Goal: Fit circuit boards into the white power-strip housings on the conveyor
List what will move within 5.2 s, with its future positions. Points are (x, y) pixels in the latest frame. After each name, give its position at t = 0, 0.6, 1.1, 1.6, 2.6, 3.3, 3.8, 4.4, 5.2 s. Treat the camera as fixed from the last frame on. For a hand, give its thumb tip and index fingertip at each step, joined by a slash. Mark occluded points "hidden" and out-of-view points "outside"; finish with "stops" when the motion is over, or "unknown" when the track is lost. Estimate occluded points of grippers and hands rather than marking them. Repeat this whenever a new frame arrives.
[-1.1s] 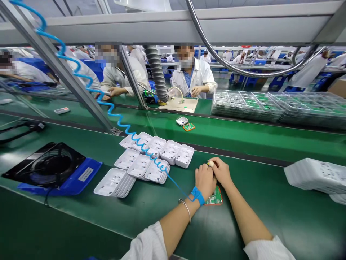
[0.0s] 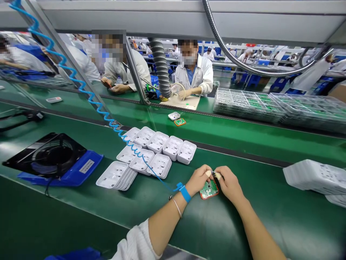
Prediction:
white plastic housing: (187, 152) (187, 152) (187, 152) (187, 152) (195, 157) (205, 180) (207, 182) (211, 183) (207, 185)
left hand: (211, 173)/(212, 174) (211, 173)/(212, 175) (210, 174)/(212, 176) (208, 175)/(209, 171) (188, 148)/(192, 146) (202, 170)/(207, 166) (205, 170)/(209, 167) (208, 171)/(212, 170) (204, 184)/(209, 171)
right hand: (220, 175)/(215, 175) (220, 175)/(215, 175) (218, 176)/(214, 176) (220, 169)/(220, 167) (214, 181)/(212, 175) (216, 178)/(213, 174) (215, 179)/(211, 175) (218, 178)/(211, 177) (215, 182)/(210, 181)

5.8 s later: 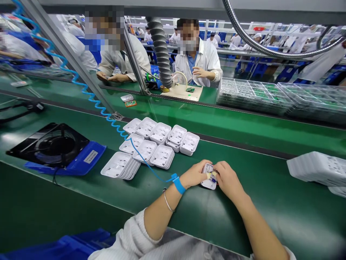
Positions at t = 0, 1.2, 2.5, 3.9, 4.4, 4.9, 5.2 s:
green circuit board in orange frame: hidden hidden hidden hidden (232, 208) (217, 193) (211, 181)
white plastic housing: (209, 177) (208, 172) (206, 171) (212, 173) (220, 176) (206, 174) (203, 170)
left hand: (210, 176)/(213, 165) (206, 162)/(210, 162) (204, 162)/(208, 159) (208, 165)/(214, 159) (215, 166)/(222, 165) (203, 161)/(207, 162) (200, 160)/(204, 159)
right hand: (220, 173)/(213, 172) (211, 172)/(208, 173) (210, 171)/(207, 172) (213, 173)/(216, 172) (218, 177)/(215, 167) (217, 171)/(212, 167) (211, 189)/(213, 167)

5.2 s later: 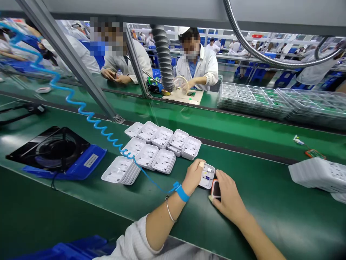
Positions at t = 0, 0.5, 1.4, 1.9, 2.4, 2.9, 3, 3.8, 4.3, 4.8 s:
green circuit board in orange frame: (216, 189) (225, 193) (176, 107) stops
white plastic housing: (206, 176) (210, 182) (217, 115) stops
green circuit board in orange frame: (315, 154) (315, 154) (315, 154) (281, 136) (251, 131) (219, 192) (221, 194) (224, 201) (221, 201) (220, 200)
left hand: (202, 165)/(206, 164) (207, 167)/(211, 167) (209, 169)/(209, 163) (214, 181)/(217, 175) (215, 180)/(218, 175) (205, 172)/(208, 170) (204, 172)/(207, 170) (211, 176)/(214, 174) (215, 180)/(217, 177) (213, 180)/(217, 180)
right hand: (214, 195)/(215, 173) (225, 183)/(222, 178) (243, 134)/(248, 131) (275, 144)/(288, 146) (246, 146)/(249, 146) (227, 165)/(220, 155) (221, 163)/(212, 157) (228, 176)/(223, 174) (226, 178)/(222, 179) (224, 179)/(221, 182)

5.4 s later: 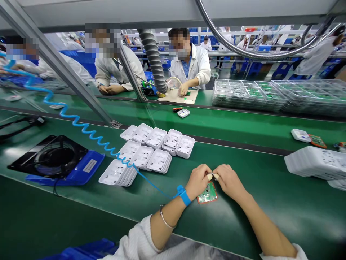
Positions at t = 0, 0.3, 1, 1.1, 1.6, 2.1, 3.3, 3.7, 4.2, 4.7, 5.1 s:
green circuit board in orange frame: (207, 192) (206, 194) (208, 199) (211, 201) (219, 196) (217, 200) (218, 178) (218, 179) (217, 179) (217, 189) (217, 197)
white plastic housing: (172, 138) (172, 138) (171, 135) (170, 135) (210, 175) (210, 180) (203, 176) (202, 176) (201, 178) (203, 178) (204, 176)
left hand: (209, 176)/(211, 176) (206, 175)/(209, 175) (179, 138)/(180, 136) (179, 139)/(181, 138) (203, 173)/(209, 162) (206, 171)/(209, 169) (202, 166)/(205, 166) (202, 167)/(206, 166) (202, 168)/(205, 165) (203, 170)/(210, 164) (204, 169)/(213, 165)
right hand: (217, 174)/(215, 178) (215, 173)/(212, 172) (210, 170)/(212, 172) (211, 173)/(210, 173) (220, 172)/(212, 166) (215, 171)/(212, 170) (209, 174)/(208, 175) (210, 175)/(208, 176) (209, 176)/(207, 177) (213, 177)/(215, 174) (213, 179)/(211, 172)

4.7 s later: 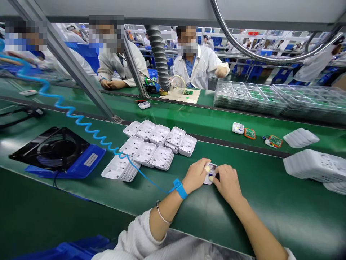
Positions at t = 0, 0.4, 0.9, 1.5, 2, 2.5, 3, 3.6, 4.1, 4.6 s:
green circuit board in orange frame: (226, 185) (225, 195) (189, 149) (158, 110) stops
white plastic housing: (210, 173) (211, 172) (187, 137) (167, 106) stops
green circuit board in orange frame: (275, 142) (275, 142) (275, 142) (245, 132) (220, 136) (211, 159) (209, 156) (196, 174) stops
thick stack of white housings: (301, 138) (301, 138) (301, 138) (301, 138) (301, 138) (301, 138) (253, 113) (193, 162) (153, 156) (157, 154)
left hand: (206, 168)/(212, 163) (207, 167)/(215, 164) (204, 162)/(203, 151) (208, 173)/(213, 162) (207, 170)/(212, 161) (207, 173)/(214, 163) (206, 174)/(214, 162) (201, 166)/(195, 156) (152, 177)/(146, 163) (168, 186)/(169, 179)

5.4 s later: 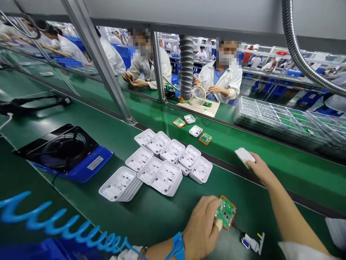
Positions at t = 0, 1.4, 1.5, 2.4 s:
green circuit board in orange frame: (225, 212) (235, 219) (236, 220) hidden
left hand: (216, 222)/(223, 204) (248, 239)/(250, 241) (248, 235)/(251, 238) outside

